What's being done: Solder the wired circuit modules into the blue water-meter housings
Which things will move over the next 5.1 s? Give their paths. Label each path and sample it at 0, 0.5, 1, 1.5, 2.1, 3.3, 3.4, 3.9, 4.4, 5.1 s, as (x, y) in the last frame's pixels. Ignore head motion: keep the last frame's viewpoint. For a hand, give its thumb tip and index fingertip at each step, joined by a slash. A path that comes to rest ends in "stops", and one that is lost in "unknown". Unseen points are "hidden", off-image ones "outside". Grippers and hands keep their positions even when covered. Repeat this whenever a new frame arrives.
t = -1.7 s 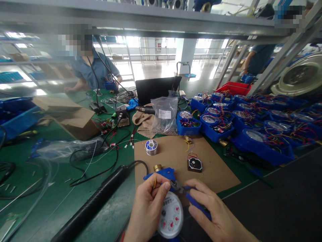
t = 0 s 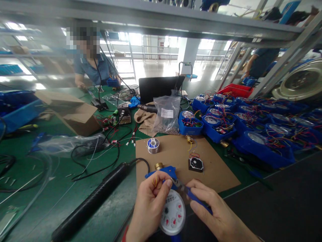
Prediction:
blue-handled wire cutters: (193, 196) (272, 151) (190, 185) (189, 201) (193, 199) (193, 190) (190, 191) (186, 195) (185, 205) (186, 200)
left hand: (172, 180)/(170, 187) (164, 176)/(162, 184) (154, 176)/(154, 178) (165, 178)/(164, 186) (170, 183)/(168, 192) (156, 180)/(156, 183) (156, 180)/(155, 184) (154, 178)/(155, 183) (159, 180)/(160, 189) (162, 180)/(165, 187)
right hand: (190, 200)/(191, 215) (251, 162)/(242, 167) (193, 191)/(179, 181) (179, 210)/(173, 202) (190, 205)/(191, 217) (193, 199)/(180, 188) (190, 199)/(177, 194) (182, 200)/(179, 211) (180, 213)/(178, 219) (181, 205)/(180, 208)

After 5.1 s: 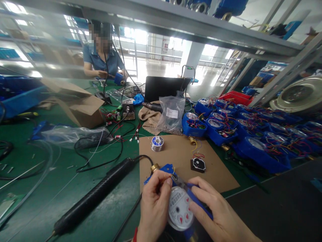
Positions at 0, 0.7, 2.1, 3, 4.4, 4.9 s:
blue-handled wire cutters: (194, 196) (234, 153) (194, 195) (235, 156) (210, 189) (199, 202)
left hand: (171, 177)/(172, 183) (167, 176)/(166, 188) (172, 176)/(172, 180) (165, 177)/(164, 184) (163, 184)/(166, 183) (173, 182)/(173, 190)
right hand: (189, 201)/(186, 204) (233, 162)/(228, 168) (189, 198)/(187, 203) (246, 163)/(227, 159) (208, 197)/(195, 182) (196, 208)/(195, 216)

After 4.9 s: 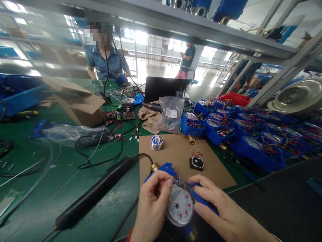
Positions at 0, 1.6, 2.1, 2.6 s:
blue-handled wire cutters: (197, 196) (208, 194) (186, 190) (239, 196)
water meter with white dial and blue plate: (177, 199) (175, 198) (163, 184) (161, 184)
right hand: (194, 202)/(193, 210) (202, 201)/(193, 184) (178, 198)/(174, 181) (231, 203)/(225, 184)

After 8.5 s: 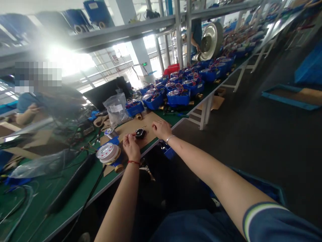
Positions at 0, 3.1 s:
black and white module with red and yellow wires: (140, 134) (131, 135)
right hand: (151, 128)/(152, 125) (72, 138)/(73, 137)

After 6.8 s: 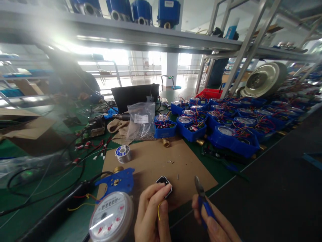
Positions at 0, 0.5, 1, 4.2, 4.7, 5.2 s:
blue-handled wire cutters: hidden hidden (204, 224) hidden (203, 203) (198, 201)
left hand: (163, 199)/(171, 189) (173, 189)/(169, 186) (186, 196)/(185, 205) (181, 209)/(181, 206) (185, 215)/(188, 218) (187, 212)/(189, 222)

